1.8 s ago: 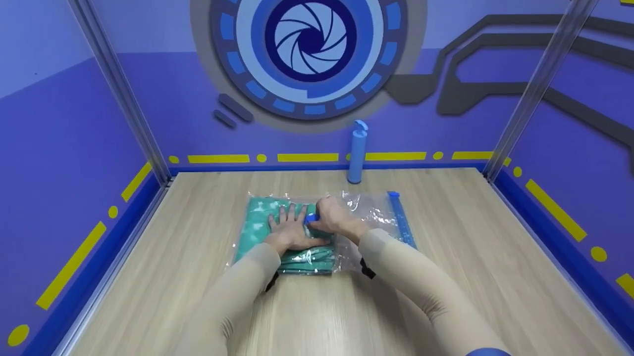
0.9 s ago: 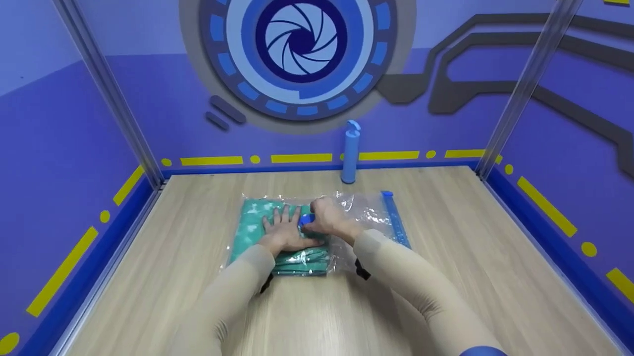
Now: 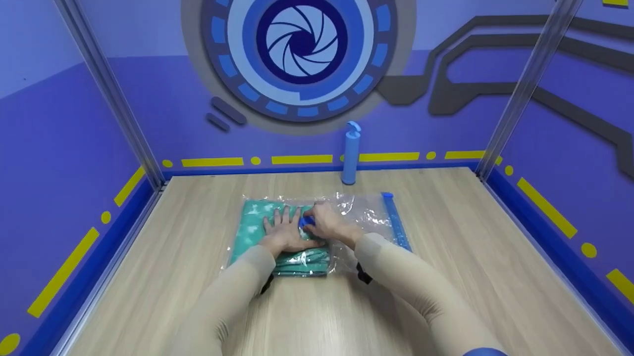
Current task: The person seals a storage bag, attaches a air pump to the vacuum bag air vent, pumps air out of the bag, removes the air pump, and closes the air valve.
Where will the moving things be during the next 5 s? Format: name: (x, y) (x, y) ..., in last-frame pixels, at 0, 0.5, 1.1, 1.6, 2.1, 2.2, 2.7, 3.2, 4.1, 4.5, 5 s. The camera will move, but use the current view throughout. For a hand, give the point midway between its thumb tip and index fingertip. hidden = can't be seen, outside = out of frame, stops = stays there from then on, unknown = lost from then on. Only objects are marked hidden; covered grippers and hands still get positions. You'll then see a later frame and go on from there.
round blue valve cap: (307, 222) (307, 222) (312, 217) (323, 211) (337, 205) (340, 204) (360, 197) (390, 190) (427, 208) (428, 214) (428, 215)
right hand: (307, 226) (308, 227) (314, 222) (324, 217) (338, 212) (343, 211) (362, 203) (391, 194) (429, 211) (431, 219) (429, 220)

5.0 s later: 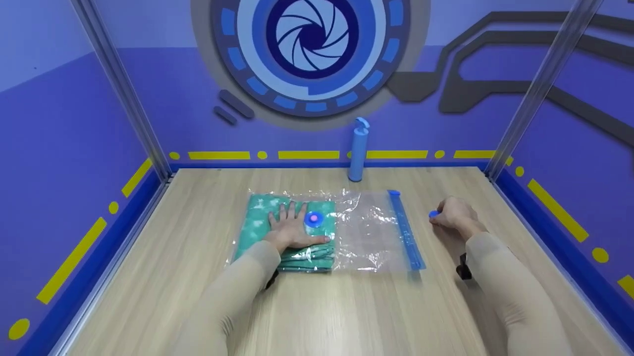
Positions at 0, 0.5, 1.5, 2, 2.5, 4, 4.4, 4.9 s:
blue hand air pump: (359, 151) (359, 151) (359, 151) (359, 151) (359, 151) (360, 157) (362, 156) (352, 164)
right hand: (436, 220) (434, 205) (401, 167) (379, 150) (364, 142) (362, 157) (362, 155) (351, 163)

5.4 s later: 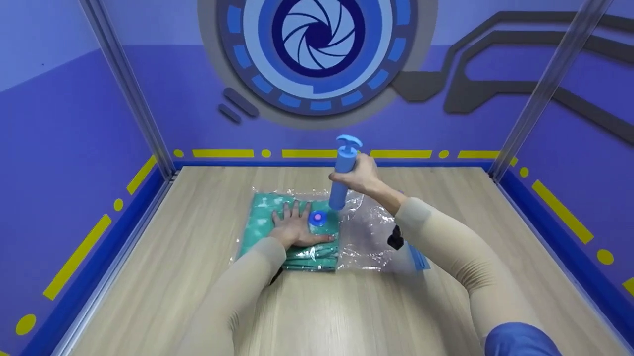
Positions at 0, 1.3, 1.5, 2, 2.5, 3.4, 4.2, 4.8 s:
blue hand air pump: (343, 176) (321, 190) stops
right hand: (339, 176) (317, 190) (311, 192) (316, 199) (316, 192) (319, 181) stops

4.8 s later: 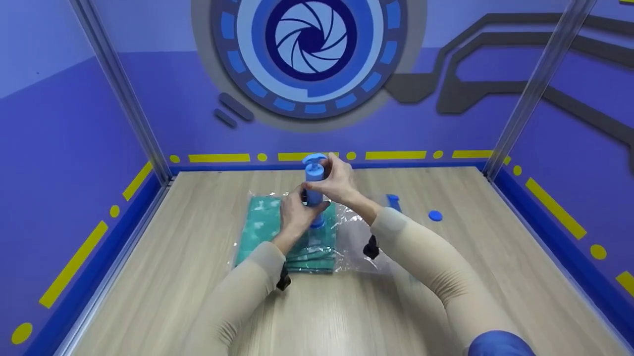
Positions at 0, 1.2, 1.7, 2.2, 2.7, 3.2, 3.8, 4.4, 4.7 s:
left hand: (325, 197) (324, 203) (325, 202) (324, 204) (324, 204) (324, 206) (324, 204) (323, 217) (320, 227)

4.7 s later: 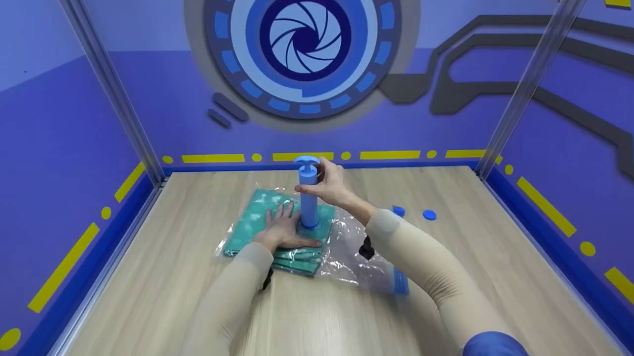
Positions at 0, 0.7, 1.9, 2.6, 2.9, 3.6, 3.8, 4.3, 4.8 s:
left hand: (316, 227) (318, 224) (318, 225) (325, 198) stops
right hand: (305, 182) (311, 182) (308, 191) (315, 192) (318, 171) (314, 165) (316, 165) (318, 157) (320, 137)

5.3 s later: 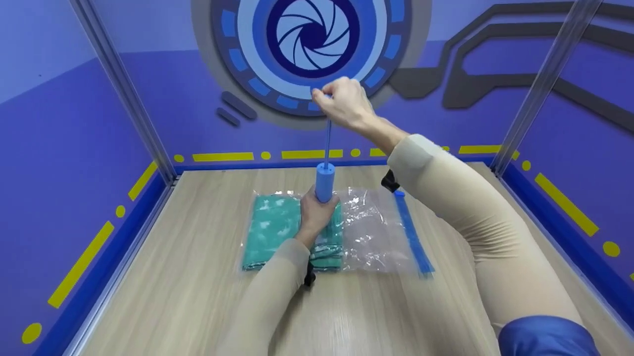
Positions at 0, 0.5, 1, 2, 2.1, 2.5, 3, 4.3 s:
right hand: (327, 106) (326, 95) (329, 95) (324, 130) (324, 133) (323, 148) (321, 164) (324, 140)

